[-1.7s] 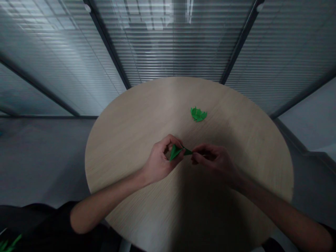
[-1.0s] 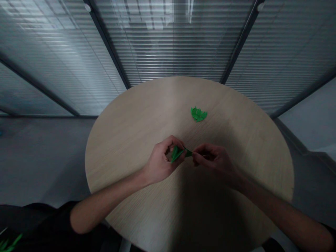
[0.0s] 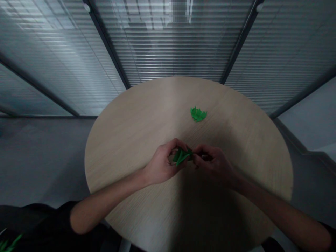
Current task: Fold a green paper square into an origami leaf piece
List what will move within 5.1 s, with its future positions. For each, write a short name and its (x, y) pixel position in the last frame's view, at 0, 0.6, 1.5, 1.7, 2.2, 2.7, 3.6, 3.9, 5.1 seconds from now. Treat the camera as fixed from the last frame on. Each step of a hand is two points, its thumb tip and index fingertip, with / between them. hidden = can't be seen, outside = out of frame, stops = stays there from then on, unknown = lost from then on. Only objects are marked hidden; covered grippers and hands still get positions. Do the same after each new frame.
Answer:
folded green paper piece: (182, 156) (184, 154) (185, 155) (186, 156) (187, 157) (187, 156) (188, 152) (188, 150) (186, 148)
left hand: (187, 161)/(187, 152) (186, 162)/(188, 148) (185, 163)/(189, 149) (186, 165)/(190, 150) (186, 166)/(192, 150) (187, 165)/(192, 149) (187, 161)/(186, 148) (185, 157)/(185, 155) (181, 151)/(181, 153)

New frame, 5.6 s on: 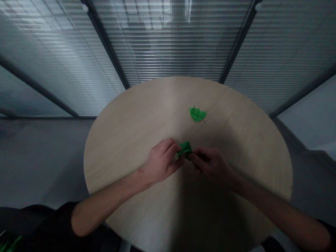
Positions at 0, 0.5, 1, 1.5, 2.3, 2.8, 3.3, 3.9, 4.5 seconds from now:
folded green paper piece: (185, 148) (185, 149) (188, 152) (190, 154) (192, 153) (193, 155) (194, 158) stops
left hand: (182, 155)/(180, 155) (180, 153)/(179, 153) (185, 153)/(186, 154) (181, 158)/(187, 152) (185, 153)/(187, 152) (184, 153)/(186, 154) (185, 155)/(186, 157) stops
right hand: (188, 156)/(192, 166) (189, 156)/(194, 168) (191, 155)/(187, 147) (193, 154)/(193, 152) (196, 153)/(197, 152) (195, 154)/(196, 154) (193, 156)/(194, 159) (191, 156)/(192, 159) (192, 155)/(192, 160)

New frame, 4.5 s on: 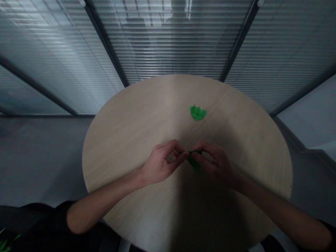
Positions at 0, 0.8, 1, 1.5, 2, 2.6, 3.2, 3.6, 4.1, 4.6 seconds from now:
left hand: (187, 154)/(184, 157) (187, 154)/(185, 156) (187, 152)/(185, 157) (186, 151)/(183, 158) (185, 150)/(182, 156) (186, 151)/(182, 157) (186, 152)/(183, 157) (186, 150)/(184, 157) (185, 149)/(182, 154) (185, 160)/(190, 146)
right hand: (192, 154)/(191, 159) (191, 154)/(189, 159) (192, 153)/(191, 159) (191, 154)/(190, 157) (191, 155)/(190, 157) (192, 152)/(191, 158) (193, 152)/(192, 159) (191, 154)/(190, 158) (193, 151)/(191, 156) (195, 145)/(186, 148)

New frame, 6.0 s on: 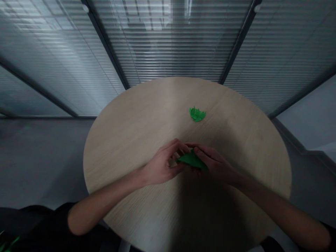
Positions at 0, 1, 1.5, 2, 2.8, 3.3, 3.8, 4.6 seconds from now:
folded green paper piece: (192, 160) (190, 153) (191, 152) (192, 151) (194, 151) stops
left hand: (185, 163)/(189, 155) (184, 156)/(186, 152) (184, 155)/(186, 153) (186, 156)/(184, 154) (188, 157)/(184, 154) (188, 157)/(186, 153) (190, 157)/(189, 151) (189, 154)/(189, 153)
right hand: (192, 149)/(181, 149) (192, 157)/(190, 153) (195, 155)/(191, 153) (193, 157)/(192, 155) (195, 151)/(197, 153) (195, 152)/(197, 154) (194, 151)/(198, 155) (195, 151)/(200, 156)

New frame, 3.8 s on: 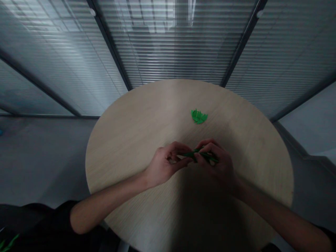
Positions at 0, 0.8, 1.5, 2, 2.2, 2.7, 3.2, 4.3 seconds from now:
right hand: (196, 154)/(199, 158) (197, 154)/(201, 159) (197, 155)/(202, 159) (197, 155)/(202, 160) (197, 155)/(202, 159) (195, 156)/(193, 153) stops

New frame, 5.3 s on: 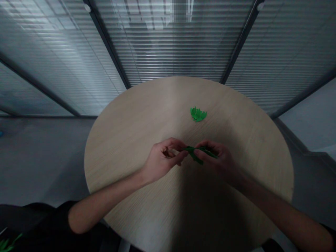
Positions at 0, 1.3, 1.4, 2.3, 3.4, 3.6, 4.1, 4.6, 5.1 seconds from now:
left hand: (188, 154)/(186, 150) (189, 152)/(188, 151) (189, 151)/(187, 151) (187, 149)/(186, 153) (189, 154)/(188, 157) stops
right hand: (193, 151)/(194, 152) (195, 150)/(195, 151) (195, 150)/(196, 151) (195, 150)/(194, 152) (192, 153)/(192, 154) (192, 153)/(191, 155) (191, 153)/(191, 154) (190, 154)/(190, 156) (190, 155)/(189, 158)

